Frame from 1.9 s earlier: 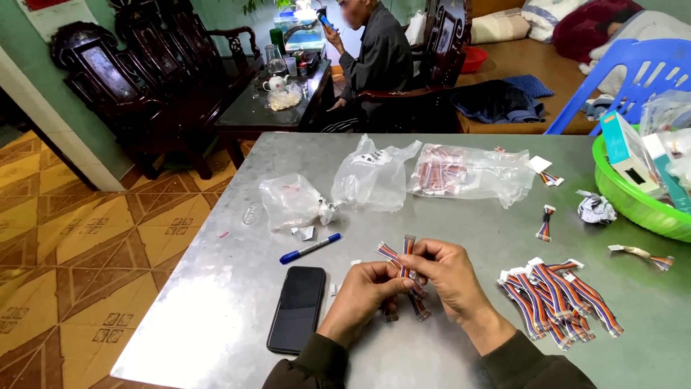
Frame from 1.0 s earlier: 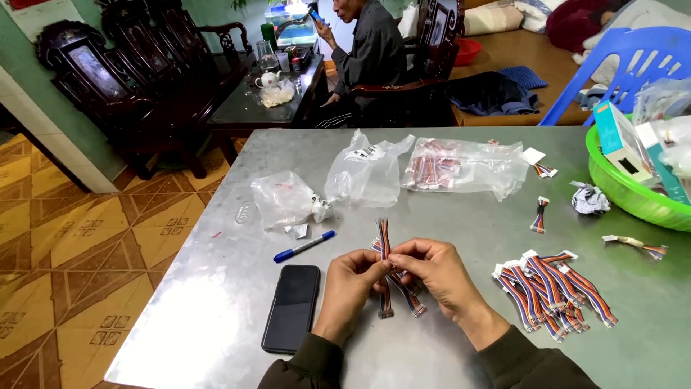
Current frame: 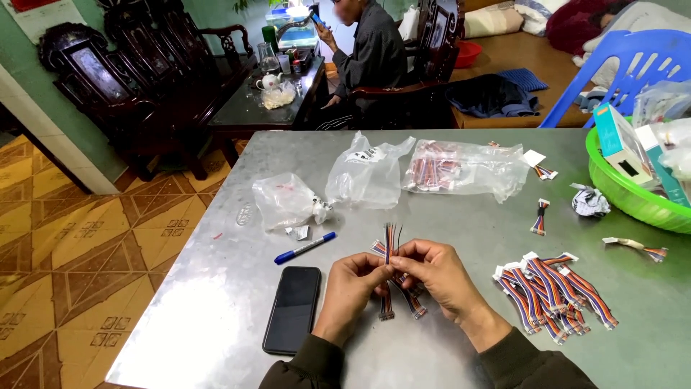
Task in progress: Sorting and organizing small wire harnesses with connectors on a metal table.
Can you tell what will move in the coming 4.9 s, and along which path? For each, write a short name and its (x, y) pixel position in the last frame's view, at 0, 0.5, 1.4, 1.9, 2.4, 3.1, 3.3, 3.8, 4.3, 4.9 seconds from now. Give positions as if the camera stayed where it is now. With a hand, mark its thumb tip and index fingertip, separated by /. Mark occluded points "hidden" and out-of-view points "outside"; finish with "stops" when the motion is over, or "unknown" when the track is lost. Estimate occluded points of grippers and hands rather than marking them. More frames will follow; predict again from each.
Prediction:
multicolored ribbon wire harness: (389, 252) (390, 253) (394, 253) (398, 253) (398, 254) (398, 254) (397, 253) (396, 251) (395, 250) (434, 242)
left hand: (394, 266)/(391, 272) (395, 267)/(392, 274) (395, 269)/(393, 275) (396, 269)/(397, 274) (395, 267)/(398, 273) (394, 267)/(395, 271) (392, 266)/(394, 271) (391, 263)/(393, 267) (388, 262)/(392, 267) (333, 256)/(346, 238)
right hand: (391, 259)/(393, 264) (391, 260)/(392, 264) (392, 259)/(394, 265) (391, 260)/(394, 266) (395, 260)/(400, 266) (392, 259)/(395, 266) (393, 259)/(399, 266) (395, 255)/(404, 266) (398, 254)/(403, 259) (425, 234)/(423, 236)

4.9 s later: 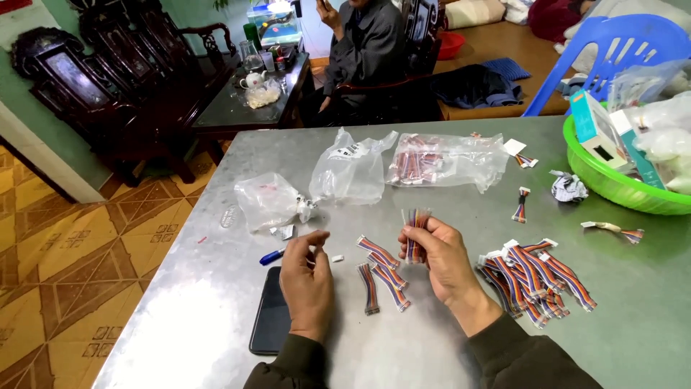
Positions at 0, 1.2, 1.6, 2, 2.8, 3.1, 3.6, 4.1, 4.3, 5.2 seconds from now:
multicolored ribbon wire harness: (415, 236) (405, 238) (401, 244) stops
small white connector housing: (337, 258) (355, 244) (364, 247) stops
left hand: (316, 254)/(328, 236) (355, 246)/(358, 236) (364, 252)/(366, 238) (366, 254)/(368, 238) stops
right hand: (406, 228)/(405, 230) (388, 245)/(387, 250) (384, 250)/(379, 253) (381, 254)/(379, 254) stops

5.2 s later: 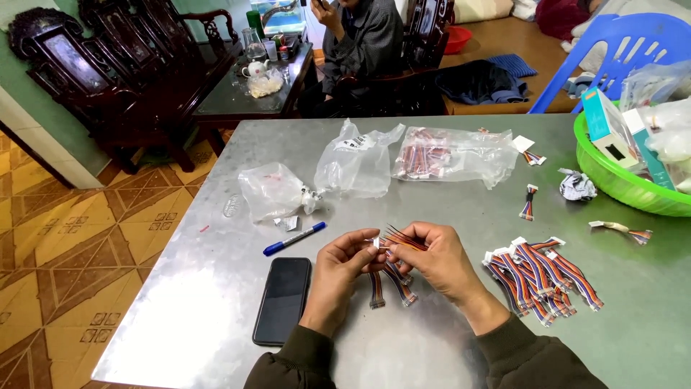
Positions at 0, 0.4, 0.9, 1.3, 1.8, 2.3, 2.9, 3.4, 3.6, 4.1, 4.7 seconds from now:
multicolored ribbon wire harness: (406, 241) (405, 242) (403, 242) (404, 242) (403, 240) (401, 241) (400, 241) (398, 241) (392, 245) (395, 241) (400, 238)

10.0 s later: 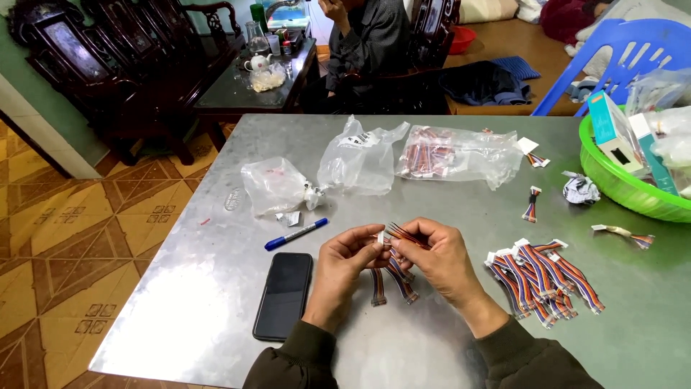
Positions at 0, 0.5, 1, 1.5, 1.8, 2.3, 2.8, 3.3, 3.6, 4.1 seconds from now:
left hand: (382, 247)/(381, 227) (381, 248)/(381, 229) (381, 249)/(378, 233) (382, 250)/(378, 234) (380, 240)/(380, 239) (382, 240)/(381, 242) (384, 241)/(383, 245) (383, 249)/(386, 235) stops

